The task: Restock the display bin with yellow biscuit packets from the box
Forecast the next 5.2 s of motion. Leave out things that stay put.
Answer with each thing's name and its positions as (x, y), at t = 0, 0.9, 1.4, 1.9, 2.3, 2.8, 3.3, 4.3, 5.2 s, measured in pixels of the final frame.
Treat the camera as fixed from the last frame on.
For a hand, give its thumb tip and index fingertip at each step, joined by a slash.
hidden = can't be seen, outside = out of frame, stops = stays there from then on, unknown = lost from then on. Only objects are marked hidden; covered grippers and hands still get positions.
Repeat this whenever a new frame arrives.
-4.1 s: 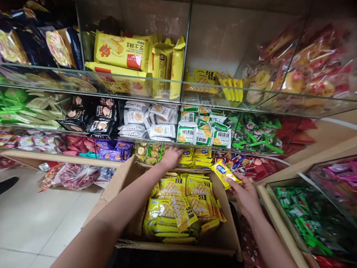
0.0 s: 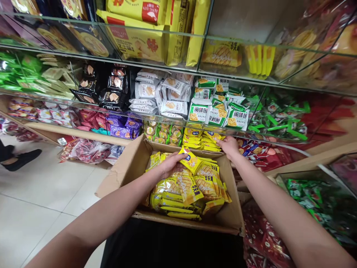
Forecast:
small yellow biscuit packet with blue logo: (191, 160) (188, 159) (188, 160) (188, 161) (187, 161) (188, 162) (187, 162) (201, 156) (192, 160)
left hand: (188, 156)/(188, 156) (185, 155)/(185, 155) (185, 155)/(185, 155) (185, 155)/(185, 155) (186, 155)/(186, 156) (186, 157)/(187, 155) (186, 157)/(186, 157) (189, 152)/(185, 147) (193, 167)/(185, 143)
right hand: (214, 138)/(218, 137) (211, 138)/(212, 143) (214, 139)/(213, 139) (213, 141)/(211, 136) (197, 144)/(198, 132) (197, 142)/(195, 136) (192, 142)/(193, 138) (204, 158)/(204, 159) (197, 164)/(202, 148)

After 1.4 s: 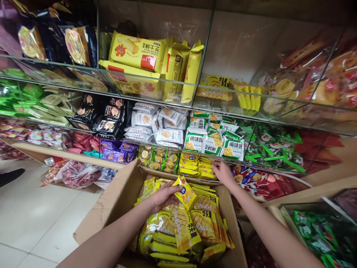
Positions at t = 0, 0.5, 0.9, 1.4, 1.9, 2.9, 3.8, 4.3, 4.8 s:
small yellow biscuit packet with blue logo: (186, 194) (186, 194) (185, 195) (186, 195) (185, 196) (200, 190) (191, 195) (203, 170) (190, 166)
small yellow biscuit packet with blue logo: hidden hidden hidden hidden hidden (183, 182) (189, 184) (200, 164) (188, 160)
left hand: (183, 187)/(182, 186) (183, 187)/(183, 186) (183, 188)/(184, 187) (184, 190)/(184, 186) (183, 190)/(184, 189) (187, 187)/(182, 179) (192, 207)/(183, 174) (178, 184)/(178, 173) (177, 187)/(180, 177)
right hand: (213, 165)/(212, 164) (212, 168)/(210, 161) (196, 171)/(196, 158) (196, 169)/(194, 162) (190, 169)/(191, 164) (203, 194)/(204, 193) (196, 201)/(200, 178) (204, 176)/(208, 162) (190, 169)/(193, 161)

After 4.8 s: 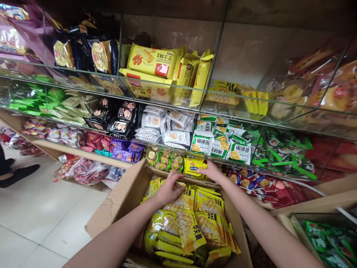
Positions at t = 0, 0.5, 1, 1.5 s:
small yellow biscuit packet with blue logo: (195, 167) (196, 169) (219, 168) (213, 169)
small yellow biscuit packet with blue logo: (194, 162) (195, 162) (203, 165) (200, 167)
left hand: (183, 186)/(186, 178) (182, 169)/(187, 165) (194, 163)/(200, 160) (195, 165)/(202, 160)
right hand: (196, 170)/(198, 162) (202, 172)/(204, 162) (225, 171)/(225, 167) (225, 168)/(220, 168)

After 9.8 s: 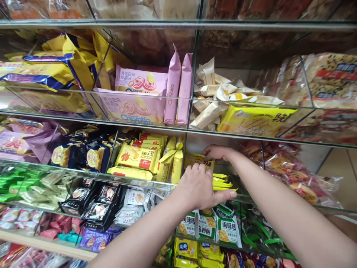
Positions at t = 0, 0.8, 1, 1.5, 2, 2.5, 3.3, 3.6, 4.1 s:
left hand: (241, 195)/(212, 174) (237, 183)/(214, 173) (236, 182)/(214, 174) (235, 182)/(215, 172) (237, 184)/(216, 169) (234, 183)/(213, 176) (236, 184)/(212, 173) (236, 184)/(213, 168) (235, 181)/(213, 181)
right hand: (204, 161)/(201, 160) (206, 152)/(204, 152) (203, 157)/(207, 151) (205, 154)/(209, 151) (214, 170)/(206, 169) (204, 163)/(207, 155) (208, 162)/(210, 157) (222, 180)/(211, 180) (210, 157)/(209, 154)

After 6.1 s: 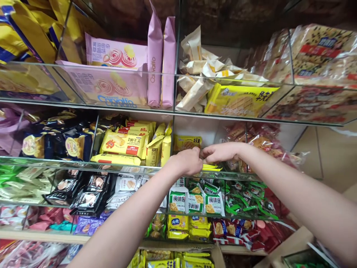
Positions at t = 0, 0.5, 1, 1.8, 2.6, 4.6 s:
bunch of yellow waffle biscuit packets: (208, 167) (209, 168) (209, 168) (210, 168) (209, 168) (201, 165)
left hand: (202, 160)/(198, 158) (202, 158)/(197, 158) (202, 161)/(196, 167) stops
right hand: (206, 165)/(203, 165) (202, 159)/(199, 160) (197, 142)/(200, 142) (189, 149)/(198, 136) (188, 146)/(198, 139) (198, 150)/(201, 146)

